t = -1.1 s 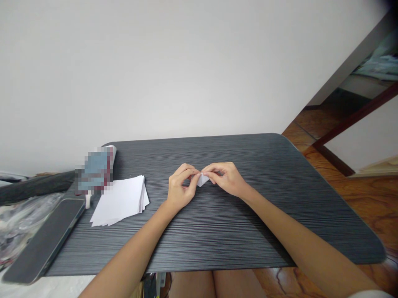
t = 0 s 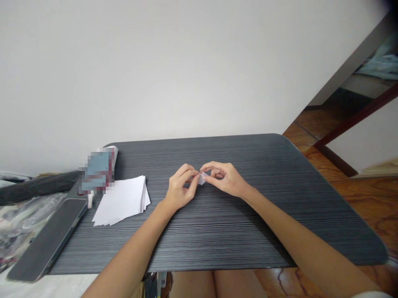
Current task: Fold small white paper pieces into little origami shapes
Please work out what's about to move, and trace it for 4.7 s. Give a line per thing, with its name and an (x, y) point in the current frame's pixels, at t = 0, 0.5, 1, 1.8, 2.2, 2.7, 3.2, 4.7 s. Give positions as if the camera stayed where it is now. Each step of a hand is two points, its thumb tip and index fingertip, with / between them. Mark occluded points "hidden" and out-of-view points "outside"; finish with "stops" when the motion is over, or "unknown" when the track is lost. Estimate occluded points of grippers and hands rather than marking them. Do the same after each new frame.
right hand: (204, 178)/(202, 174) (205, 180)/(205, 179) (205, 183)/(205, 179) (208, 180)/(203, 180) (207, 183)/(204, 181) (208, 182)/(205, 183) (209, 179)/(205, 177) (208, 179)/(201, 177)

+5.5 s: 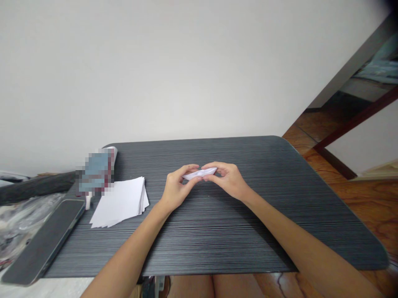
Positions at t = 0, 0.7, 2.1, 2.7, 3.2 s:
left hand: (201, 178)/(199, 168) (201, 178)/(199, 167) (203, 183)/(202, 184) (205, 184)/(200, 192) (205, 186)/(200, 193)
right hand: (204, 178)/(201, 170) (204, 178)/(201, 171) (202, 184)/(201, 181) (201, 183)/(203, 183) (202, 183)/(200, 180)

